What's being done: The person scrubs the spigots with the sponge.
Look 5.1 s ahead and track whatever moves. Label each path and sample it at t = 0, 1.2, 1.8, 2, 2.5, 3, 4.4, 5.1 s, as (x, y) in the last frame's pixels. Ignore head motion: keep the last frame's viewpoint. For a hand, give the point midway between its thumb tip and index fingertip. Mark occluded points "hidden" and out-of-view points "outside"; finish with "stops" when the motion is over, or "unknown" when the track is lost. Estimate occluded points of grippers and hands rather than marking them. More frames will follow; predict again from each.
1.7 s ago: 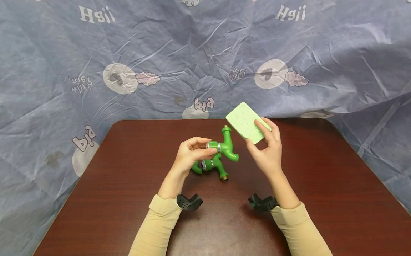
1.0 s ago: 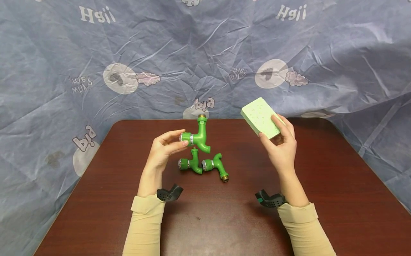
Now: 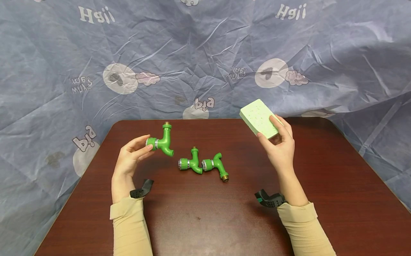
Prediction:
green spigot: (163, 143) (146, 146) stops
green spigot: (192, 164) (192, 164) (192, 164) (192, 164) (192, 164) (192, 164) (191, 161) (191, 154)
left hand: (155, 141) (142, 150) (138, 145) (136, 139) (150, 142) (168, 150) (186, 159) (184, 154)

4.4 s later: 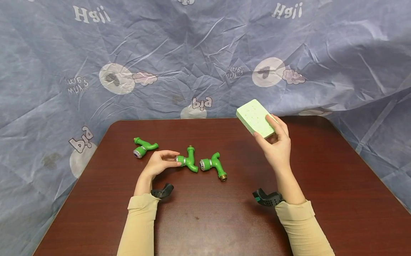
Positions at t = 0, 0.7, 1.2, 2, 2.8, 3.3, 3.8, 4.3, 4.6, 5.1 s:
light green sponge: (256, 119) (253, 119) (238, 124) (217, 138) (216, 139) (235, 126) (229, 133) (224, 134) (234, 127) (237, 128)
green spigot: (188, 161) (188, 154) (201, 141) (203, 148) (215, 125) (218, 146) (212, 148) (211, 148) (213, 147) (208, 139)
left hand: (184, 159) (181, 154) (194, 145) (209, 147) (210, 149) (210, 148) (208, 144) (209, 144) (210, 144) (201, 139)
right hand: (266, 125) (263, 125) (249, 130) (228, 143) (229, 145) (246, 134) (239, 138) (233, 140) (242, 134) (245, 134)

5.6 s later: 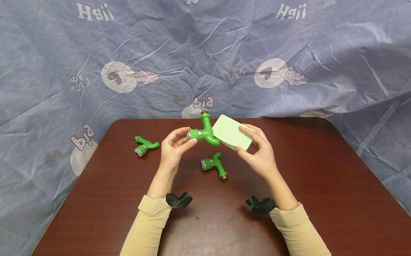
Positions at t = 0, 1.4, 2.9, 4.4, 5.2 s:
light green sponge: (232, 133) (236, 136) (225, 137) (228, 135) (227, 134)
green spigot: (205, 133) (207, 138) (205, 146) (203, 145) (201, 144)
left hand: (197, 135) (199, 140) (206, 143) stops

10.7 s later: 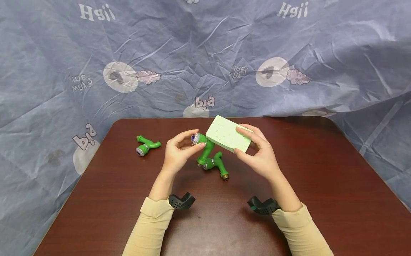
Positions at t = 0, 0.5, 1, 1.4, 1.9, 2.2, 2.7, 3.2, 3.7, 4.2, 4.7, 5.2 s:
light green sponge: (229, 134) (229, 134) (229, 133) (232, 130) (228, 135) (227, 136) (230, 140) (230, 132) (227, 138) (242, 129) (240, 130) (238, 134)
green spigot: (206, 145) (212, 147) (213, 147) (213, 143) (207, 143) (202, 139) (203, 138) (215, 145) (203, 144) (206, 131) stops
left hand: (204, 138) (206, 142) (206, 143) (205, 142) (205, 142) (203, 140) (203, 139) (210, 144) (211, 144) (199, 137) stops
right hand: (243, 139) (243, 140) (244, 139) (246, 138) (241, 141) (241, 143) (244, 145) (243, 140) (241, 144) (254, 136) (251, 137) (248, 139)

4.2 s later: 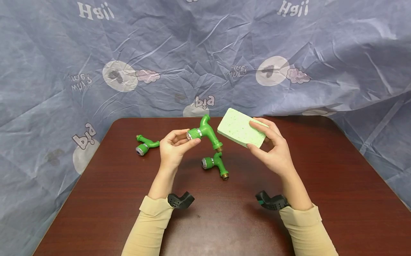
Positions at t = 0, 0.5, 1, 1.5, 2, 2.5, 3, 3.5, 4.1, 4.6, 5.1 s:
light green sponge: (241, 129) (240, 130) (238, 133) (236, 134) (236, 134) (239, 128) (235, 129) (233, 134) (227, 141) (232, 131) (229, 133)
green spigot: (205, 131) (203, 128) (206, 129) (207, 129) (207, 131) (205, 131) (205, 134) (206, 140) (201, 139) (204, 142) (207, 144)
left hand: (199, 136) (198, 136) (200, 138) (202, 134) (202, 135) (199, 133) (200, 135) (202, 136) (202, 135) (208, 139) (212, 141)
right hand: (254, 136) (251, 136) (247, 138) (245, 138) (246, 138) (251, 132) (247, 136) (245, 141) (241, 144) (245, 138) (241, 138)

